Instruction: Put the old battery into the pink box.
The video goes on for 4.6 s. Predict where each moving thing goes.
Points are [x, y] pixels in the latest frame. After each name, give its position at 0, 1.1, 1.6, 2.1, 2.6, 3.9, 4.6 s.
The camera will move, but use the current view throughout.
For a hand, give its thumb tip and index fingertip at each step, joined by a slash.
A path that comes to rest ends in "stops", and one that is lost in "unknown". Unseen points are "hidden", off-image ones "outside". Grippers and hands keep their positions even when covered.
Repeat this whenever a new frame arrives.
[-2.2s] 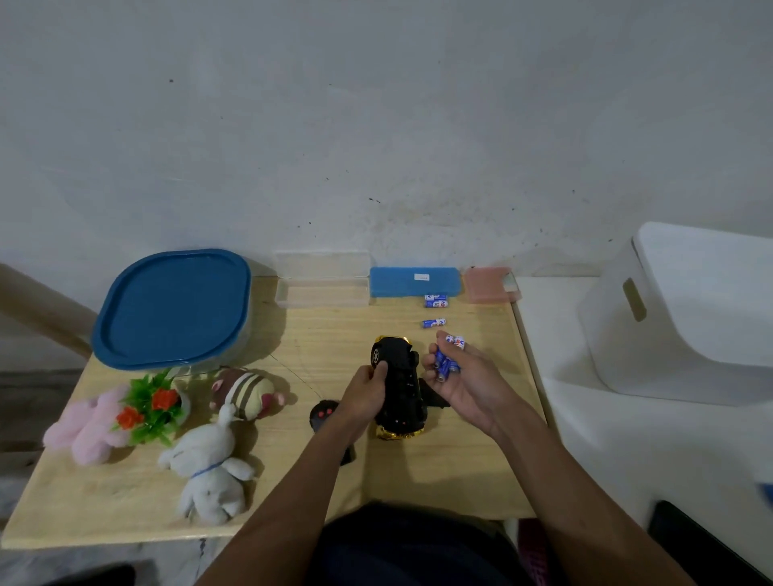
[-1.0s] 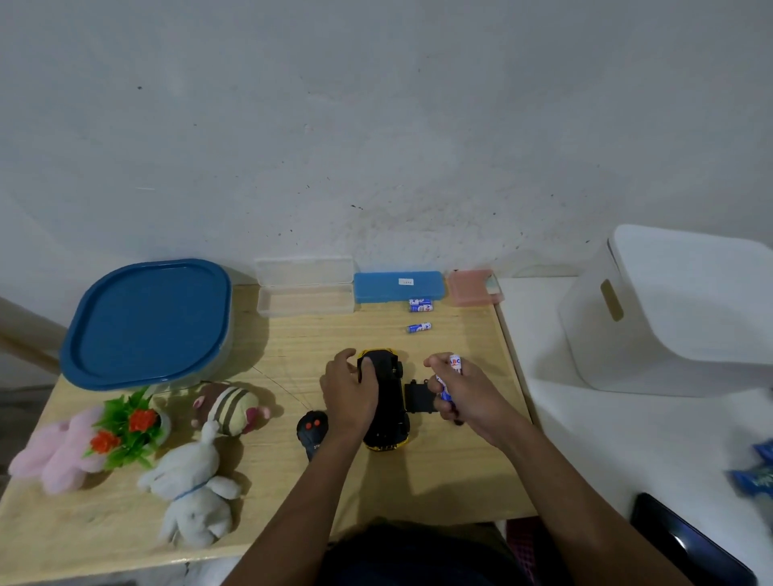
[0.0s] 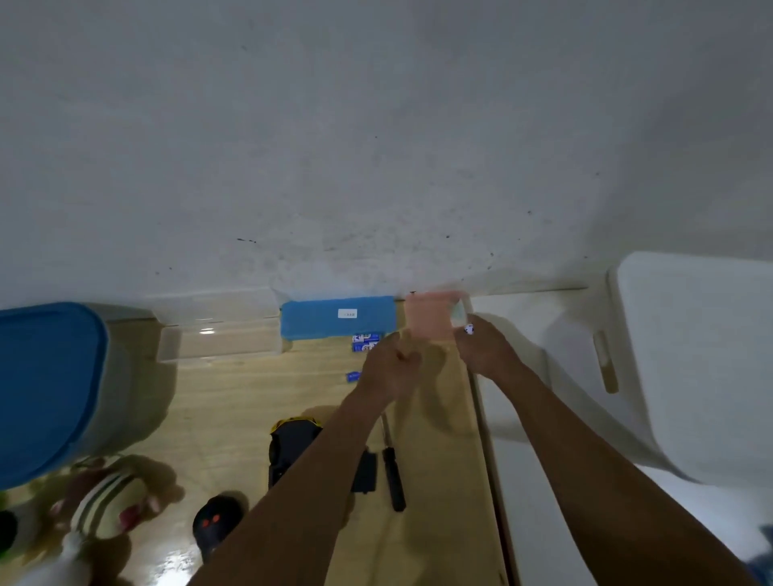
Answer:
bunch of blue and white batteries: [469, 329] [416, 344] [428, 318] [450, 289] [428, 308] [418, 316] [418, 316]
left hand: [416, 352]/[409, 335] [400, 338]/[407, 338] [406, 336]/[408, 341] [398, 328]/[402, 334] [398, 328]/[397, 333] [400, 328]/[403, 336] [326, 398]/[279, 377]
right hand: [459, 329]/[460, 337] [408, 334]/[415, 322] [414, 315]/[425, 298] [428, 280]/[452, 282] [409, 310]/[421, 298] [428, 336]/[425, 319] [373, 378]/[362, 359]

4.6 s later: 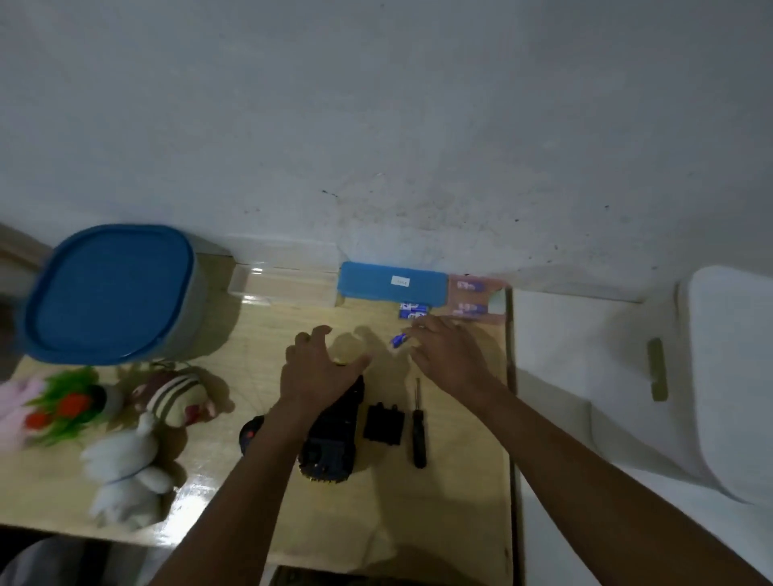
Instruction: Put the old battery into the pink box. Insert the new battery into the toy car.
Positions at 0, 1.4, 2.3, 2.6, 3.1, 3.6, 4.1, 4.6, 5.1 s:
black and yellow toy car: [332, 429] [350, 384] [350, 388] [331, 369] [327, 365] [327, 371] [312, 357] [322, 354] [283, 359]
blue and white AA battery: [401, 338] [349, 377] [347, 374] [327, 354] [323, 351] [323, 357] [307, 343] [320, 341] [288, 343]
blue and white AA battery: [413, 315] [413, 315] [413, 315] [413, 315] [402, 315] [404, 320] [375, 346] [319, 358] [287, 372]
left hand: [371, 354]/[331, 328] [318, 364]/[361, 362] [321, 367]/[367, 371] [300, 351]/[341, 344] [295, 347]/[336, 344] [294, 355]/[334, 350] [278, 343]/[319, 336] [297, 337]/[338, 340] [256, 343]/[301, 341]
right hand: [414, 348]/[406, 329] [347, 385]/[358, 374] [356, 392]/[362, 372] [432, 339]/[427, 326] [408, 316]/[403, 313] [405, 320]/[403, 310] [373, 329]/[380, 309] [313, 360]/[311, 343] [275, 376]/[285, 337]

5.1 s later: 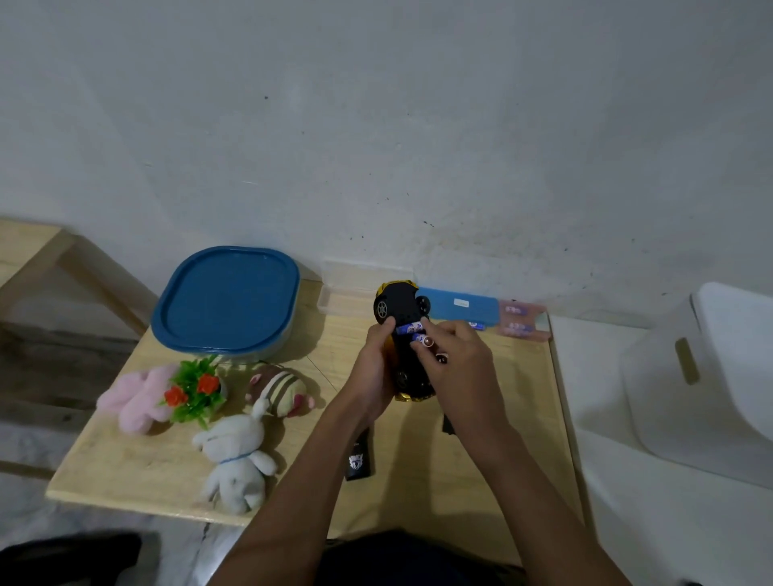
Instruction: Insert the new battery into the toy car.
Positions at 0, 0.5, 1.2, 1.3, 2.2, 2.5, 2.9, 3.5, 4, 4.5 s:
black and yellow toy car: [405, 341] [404, 334] [410, 334] [411, 334] [412, 328] [406, 327] [406, 331] [398, 335] [394, 328] [399, 329]
blue and white AA battery: [409, 327] [412, 322] [410, 325] [412, 324] [412, 317] [405, 318] [405, 322] [399, 324] [394, 316] [399, 317]
blue and white AA battery: [424, 341] [409, 336] [413, 336] [416, 335] [414, 326] [407, 325] [406, 329] stops
blue and white AA battery: [475, 325] [475, 325] [475, 325] [475, 325] [475, 325] [469, 324] [460, 342] [417, 331] [402, 337] [401, 340]
left hand: [396, 320]/[419, 327] [397, 316]/[420, 322] [393, 322]/[426, 322] [396, 320]/[429, 319] [400, 311]/[427, 314] [394, 314]/[420, 316] [392, 318]/[419, 318] [383, 319]/[414, 318] [379, 313]/[414, 314] [381, 311]/[416, 317]
right hand: [417, 342]/[423, 313] [406, 340]/[407, 322] [409, 339]/[433, 323] [412, 336]/[433, 324] [462, 327]/[462, 327] [471, 336]/[474, 322] [463, 340]/[458, 331] [419, 332]/[426, 319] [411, 337]/[419, 324] [417, 330]/[433, 318]

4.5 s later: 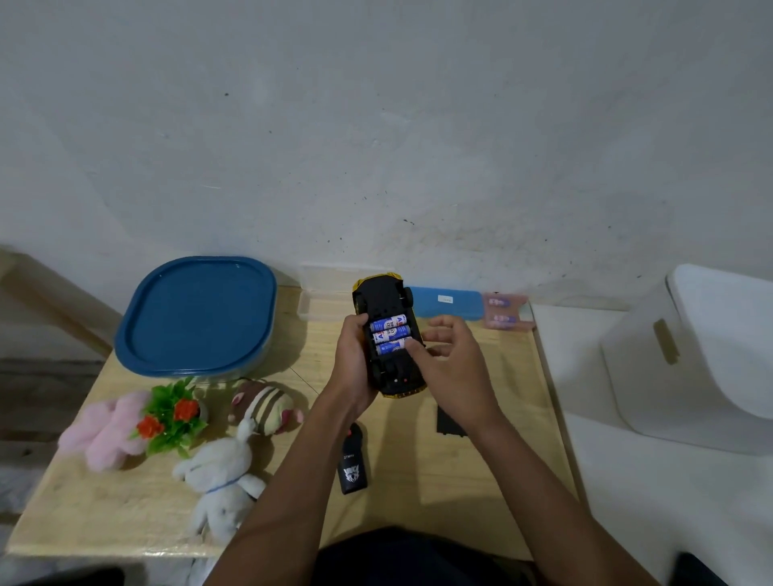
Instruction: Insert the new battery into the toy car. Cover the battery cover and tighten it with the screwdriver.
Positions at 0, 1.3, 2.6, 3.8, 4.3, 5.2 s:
black and yellow toy car: [389, 335] [395, 354] [407, 370] [412, 367] [411, 360] [391, 343]
blue and white AA battery: [388, 323] [394, 342] hidden hidden hidden hidden
blue and white AA battery: [391, 335] [395, 353] hidden hidden hidden hidden
blue and white AA battery: [393, 347] [396, 365] hidden hidden hidden hidden
black battery cover: [449, 422] [441, 405] [409, 362] [412, 365] [413, 356] [394, 340]
black-handled screwdriver: [486, 428] [486, 428] [486, 428] [486, 428] [480, 406] [438, 347]
left hand: [369, 317]/[405, 321] [377, 333]/[407, 340] [396, 339]/[428, 354] [408, 347]/[430, 355] [411, 346]/[420, 337] [397, 331]/[394, 312]
right hand: [409, 335]/[424, 321] [452, 413]/[453, 391] [431, 358]/[429, 344] [426, 348]/[415, 350] [474, 406]/[494, 405] [440, 344]/[435, 348]

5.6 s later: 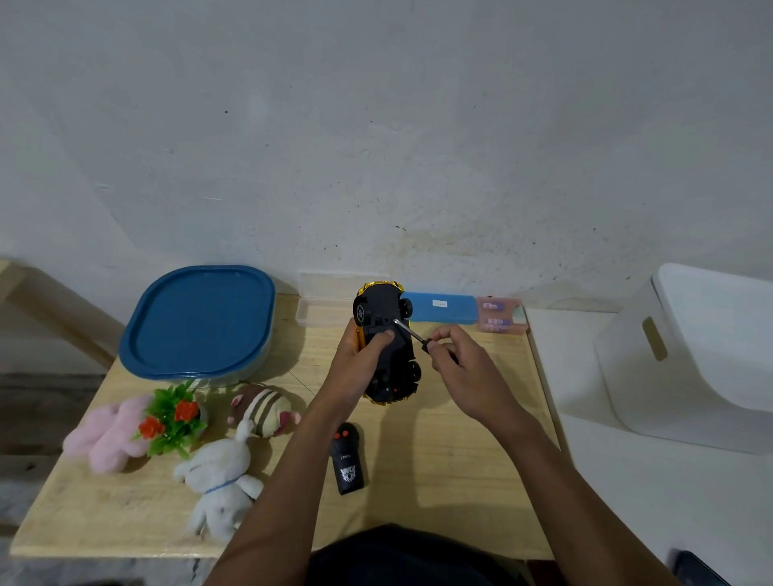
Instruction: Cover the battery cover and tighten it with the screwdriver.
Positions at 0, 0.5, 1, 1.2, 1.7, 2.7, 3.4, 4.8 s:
black-handled screwdriver: [429, 344] [429, 344] [431, 343] [431, 343] [430, 344] [439, 336] [446, 335] [446, 336]
right hand: [429, 341]/[426, 347] [430, 340]/[428, 347] [431, 339]/[431, 344] [432, 338]/[433, 344] [430, 338]/[431, 343] [429, 334]/[442, 330] [434, 343]/[449, 332] [444, 319]/[455, 344]

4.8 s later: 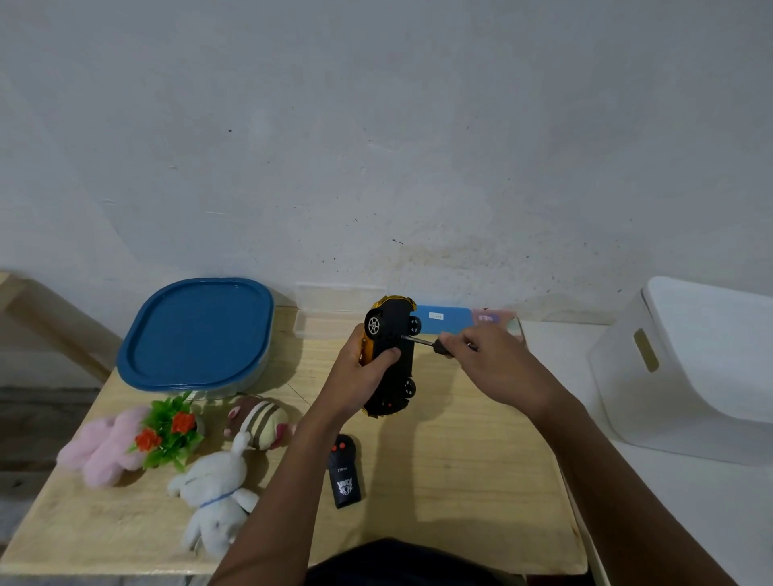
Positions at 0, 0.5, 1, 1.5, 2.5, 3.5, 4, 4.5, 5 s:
right hand: [440, 332]/[450, 356] [448, 333]/[454, 358] [453, 331]/[458, 364] [453, 331]/[461, 361] [459, 329]/[462, 361] [448, 352]/[455, 352] [446, 343]/[450, 353] [452, 334]/[446, 358] [445, 340]/[440, 364]

